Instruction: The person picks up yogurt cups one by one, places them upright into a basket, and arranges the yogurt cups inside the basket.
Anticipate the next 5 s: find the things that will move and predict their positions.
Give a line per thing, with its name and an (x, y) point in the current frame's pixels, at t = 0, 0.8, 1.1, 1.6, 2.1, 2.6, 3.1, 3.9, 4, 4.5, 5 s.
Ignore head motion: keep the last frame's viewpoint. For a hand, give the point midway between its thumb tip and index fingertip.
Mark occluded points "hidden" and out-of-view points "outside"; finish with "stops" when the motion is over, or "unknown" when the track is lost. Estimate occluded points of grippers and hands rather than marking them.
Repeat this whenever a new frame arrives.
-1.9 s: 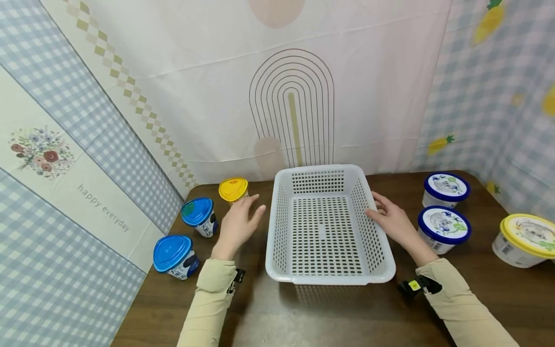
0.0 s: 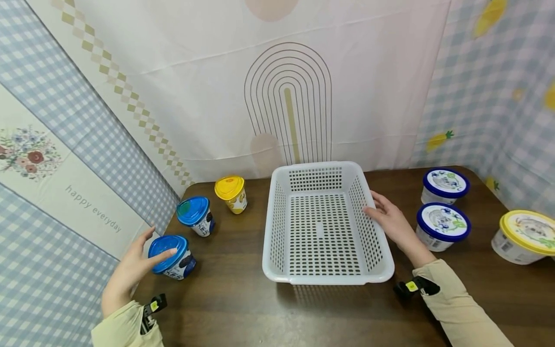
yogurt cup with plain blue lid: (173, 257) (172, 256) (172, 255) (172, 254) (171, 251) (158, 237) (168, 212) (239, 186) (248, 181) (282, 154) (313, 143)
left hand: (166, 237) (168, 248) (167, 247) (167, 247) (165, 243) (149, 232) (161, 207) (238, 177) (249, 174) (283, 147) (313, 136)

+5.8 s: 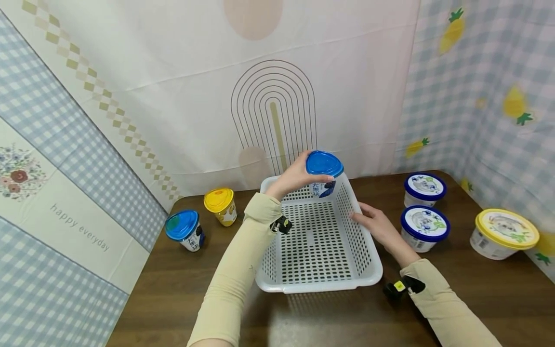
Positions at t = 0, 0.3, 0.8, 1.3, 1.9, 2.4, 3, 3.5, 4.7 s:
yogurt cup with plain blue lid: (323, 173) (327, 179) (328, 184) (327, 185) (327, 188) stops
left hand: (323, 163) (327, 170) (328, 175) (326, 176) (328, 179) (328, 182) (327, 182) (328, 182) (318, 167)

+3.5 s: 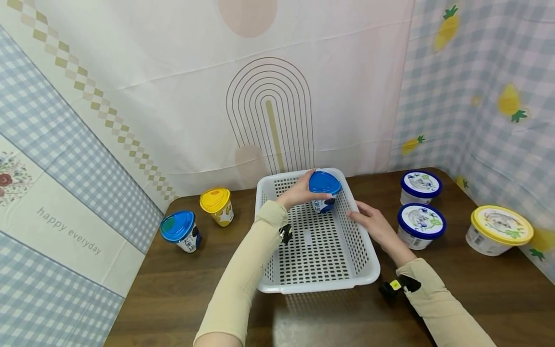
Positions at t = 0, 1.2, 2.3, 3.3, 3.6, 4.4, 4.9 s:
left hand: (324, 180) (314, 166) (250, 165) (176, 169) (174, 181) (175, 211) (174, 220)

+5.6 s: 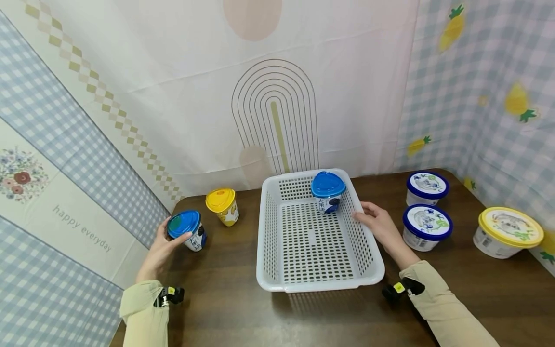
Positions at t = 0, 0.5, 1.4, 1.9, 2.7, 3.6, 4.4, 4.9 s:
blue-lidded yogurt cup with green sticker: (187, 230) (188, 230) (186, 231) (182, 230) (156, 213) (159, 198) (203, 181) (235, 180)
left hand: (180, 224) (180, 226) (179, 228) (175, 225) (151, 210) (154, 195) (194, 176) (222, 176)

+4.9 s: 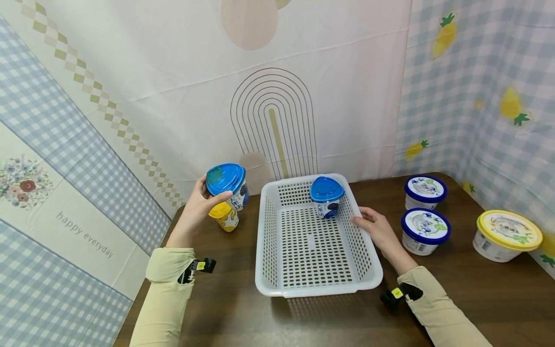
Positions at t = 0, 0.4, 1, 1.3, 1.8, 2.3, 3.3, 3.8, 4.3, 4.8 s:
blue-lidded yogurt cup with green sticker: (228, 186) (249, 189) (281, 194) (296, 199) (318, 207) (329, 216) (330, 221) stops
left hand: (221, 182) (242, 183) (276, 187) (292, 193) (313, 200) (324, 207) (323, 212) stops

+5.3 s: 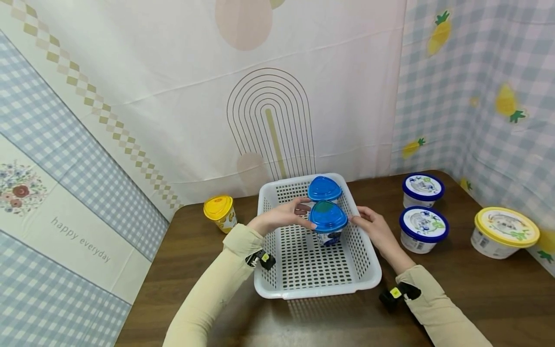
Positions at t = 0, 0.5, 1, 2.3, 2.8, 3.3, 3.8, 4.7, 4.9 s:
left hand: (315, 212) (301, 199) (263, 178) (218, 194) (215, 199) (216, 204) (215, 206) stops

